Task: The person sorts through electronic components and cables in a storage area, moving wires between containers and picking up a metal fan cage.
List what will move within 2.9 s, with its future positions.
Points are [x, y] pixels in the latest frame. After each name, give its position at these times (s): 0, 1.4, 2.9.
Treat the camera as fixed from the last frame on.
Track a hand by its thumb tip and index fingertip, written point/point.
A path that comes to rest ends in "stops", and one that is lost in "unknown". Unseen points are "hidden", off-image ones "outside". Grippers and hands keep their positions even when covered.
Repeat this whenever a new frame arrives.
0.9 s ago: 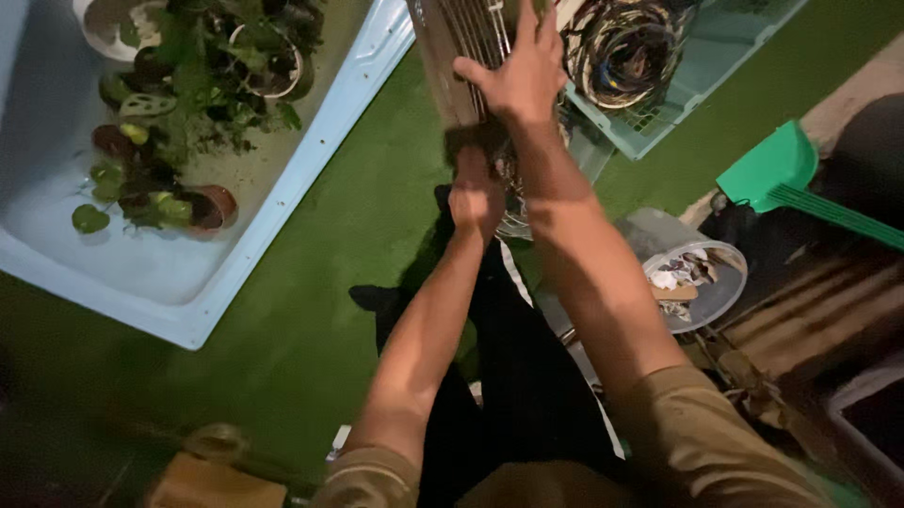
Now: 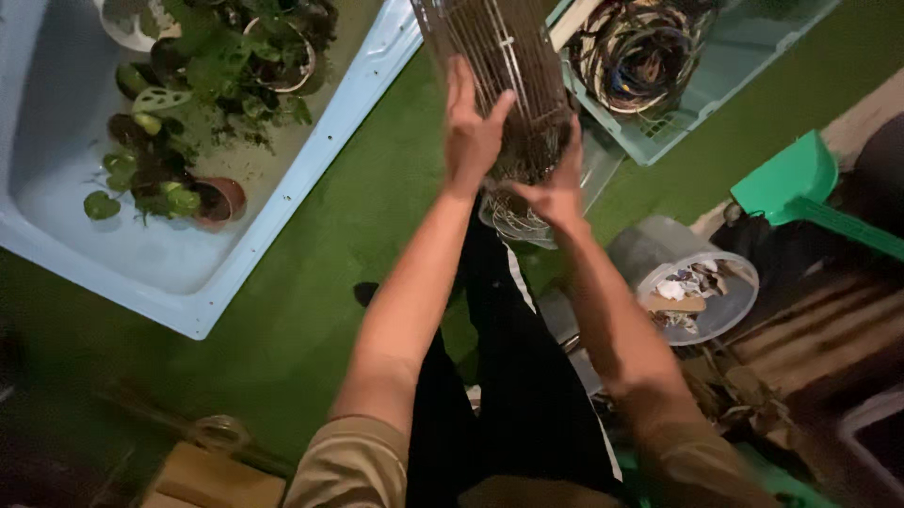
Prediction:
metal wire fan cage: [501, 85] [513, 81] [482, 19]
left hand: [507, 95]/[454, 61] [508, 48]/outside [468, 22]/outside
right hand: [505, 188]/[575, 115] [477, 146]/[575, 88] [468, 88]/[526, 62]

